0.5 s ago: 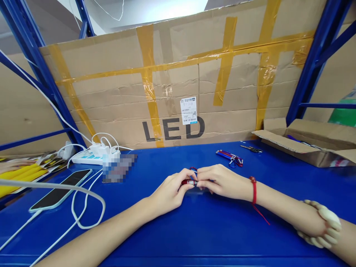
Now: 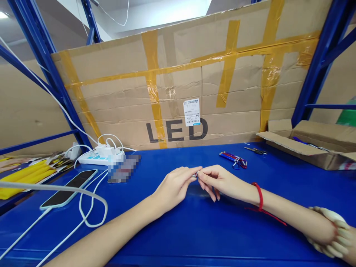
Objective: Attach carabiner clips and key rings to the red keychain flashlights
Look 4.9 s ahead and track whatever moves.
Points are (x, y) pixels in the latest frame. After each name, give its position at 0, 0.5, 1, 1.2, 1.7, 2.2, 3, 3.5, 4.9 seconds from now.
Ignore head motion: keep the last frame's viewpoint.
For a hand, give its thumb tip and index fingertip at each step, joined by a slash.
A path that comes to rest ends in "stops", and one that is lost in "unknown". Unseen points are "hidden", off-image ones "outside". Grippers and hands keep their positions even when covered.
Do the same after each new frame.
red keychain flashlight: (194, 177) (191, 172) (190, 173) (188, 173) (179, 170) (181, 170) (181, 173) (185, 175) (191, 171)
left hand: (193, 177)/(202, 171) (192, 173)/(197, 179) (194, 173)/(197, 181) (193, 173)/(197, 165) (190, 174)/(182, 173) (191, 174)/(184, 175) (191, 171)/(185, 178) (192, 173)/(186, 181) (197, 174)/(194, 187)
right hand: (195, 174)/(203, 188) (195, 171)/(200, 178) (197, 172)/(195, 171) (197, 171)/(195, 169) (203, 175)/(201, 176) (200, 178)/(200, 181) (197, 180)/(194, 177) (195, 181)/(196, 182) (197, 171)/(190, 169)

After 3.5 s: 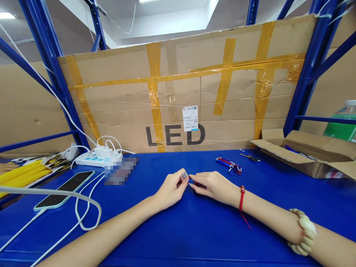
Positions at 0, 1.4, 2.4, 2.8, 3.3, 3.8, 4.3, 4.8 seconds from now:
red keychain flashlight: (182, 178) (188, 175) (183, 177) (186, 183) (212, 167) (218, 162) (192, 185) (191, 182)
red keychain flashlight: (228, 162) (228, 162) (228, 162) (228, 162) (224, 161) (220, 159) (193, 179) (180, 172)
blue keychain flashlight: (224, 163) (224, 163) (224, 163) (224, 163) (216, 168) (205, 174) (192, 182) (181, 175)
left hand: (189, 177)/(183, 184) (193, 177)/(190, 190) (189, 177)/(186, 175) (189, 184)/(184, 175) (188, 183)/(187, 174) (189, 184)/(190, 177) (189, 176)/(192, 169) (190, 183)/(197, 177)
right hand: (192, 185)/(192, 186) (194, 175)/(187, 173) (194, 176)/(184, 164) (188, 187)/(184, 183) (217, 169)/(219, 167) (220, 164)/(221, 161) (194, 187)/(186, 180) (195, 183)/(194, 181)

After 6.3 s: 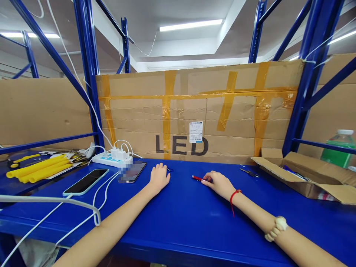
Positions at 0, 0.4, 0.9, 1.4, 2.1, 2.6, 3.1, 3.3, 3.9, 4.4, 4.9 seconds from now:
red keychain flashlight: (198, 179) (193, 183) (193, 181) (197, 179) (198, 179) (198, 179) (197, 179) (197, 179) (198, 179) (195, 177) (187, 180)
blue keychain flashlight: (168, 170) (161, 173) stops
left hand: (169, 172)/(168, 168) (182, 176)/(184, 173) (191, 182)/(190, 184) (185, 169)/(187, 173) (181, 167)/(185, 170) (181, 166)/(185, 171) (181, 167)/(185, 171) (183, 167)/(186, 172) (185, 169)/(186, 173) (196, 181)/(192, 179) (186, 183)/(186, 182)
right hand: (202, 180)/(203, 181) (196, 183)/(195, 184) (194, 183)/(190, 182) (195, 179)/(192, 182) (194, 180)/(192, 182) (194, 180)/(192, 182) (194, 180)/(191, 181) (194, 180)/(191, 181) (195, 179)/(192, 181) (196, 185)/(190, 177) (192, 180)/(195, 183)

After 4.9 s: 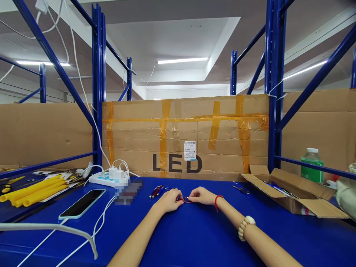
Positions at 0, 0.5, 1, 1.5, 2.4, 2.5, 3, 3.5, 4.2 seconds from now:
red keychain flashlight: (183, 200) (183, 195) (182, 191) (180, 187) (182, 194) (182, 194) (185, 190) (183, 195) (183, 194)
left hand: (182, 202)/(182, 201) (180, 192)/(183, 193) (183, 186)/(183, 195) (181, 182)/(180, 191) (182, 192)/(183, 196) (182, 192)/(183, 196) (184, 190)/(185, 196) (187, 195)/(186, 197) (186, 195)/(186, 195)
right hand: (187, 199)/(190, 203) (182, 202)/(183, 197) (185, 190)/(182, 195) (184, 190)/(182, 189) (184, 198)/(186, 204) (184, 197)/(187, 204) (188, 188)/(188, 194) (196, 191)/(197, 193) (186, 188)/(185, 192)

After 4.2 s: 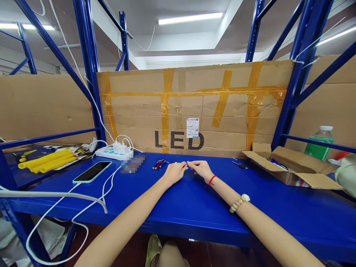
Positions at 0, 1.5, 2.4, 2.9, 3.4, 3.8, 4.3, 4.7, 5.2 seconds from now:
blue keychain flashlight: (161, 164) hidden (179, 156) (182, 157) (179, 156) (181, 156) (179, 157) (184, 158) (185, 158)
left hand: (187, 167)/(187, 167) (169, 162)/(168, 159) (179, 157)/(179, 156) (180, 156)/(181, 159) (176, 152)/(176, 163) (178, 151)/(179, 164) (176, 151)/(177, 164) (183, 152)/(184, 165) (185, 154)/(184, 162)
right hand: (187, 161)/(186, 165) (202, 167)/(199, 166) (187, 163)/(188, 159) (189, 159)/(189, 165) unknown

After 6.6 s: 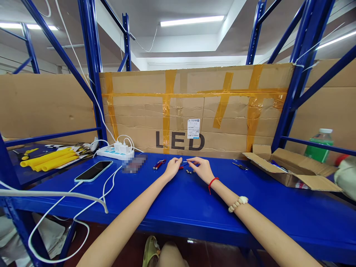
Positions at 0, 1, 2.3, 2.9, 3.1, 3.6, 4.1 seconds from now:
blue keychain flashlight: (183, 162) (185, 163) (180, 158) (181, 158) (181, 159) (188, 163) (191, 161)
left hand: (183, 157)/(183, 162) (188, 159)/(187, 164) (182, 154)/(183, 157) (183, 154)/(183, 158) (182, 155)/(183, 158) (193, 160)/(191, 164) (193, 159)/(192, 160)
right hand: (188, 163)/(186, 162) (187, 163)/(187, 161) (195, 169)/(193, 163) (212, 155)/(207, 154) (209, 160)/(204, 158) (192, 160)/(187, 162) (193, 159)/(192, 162)

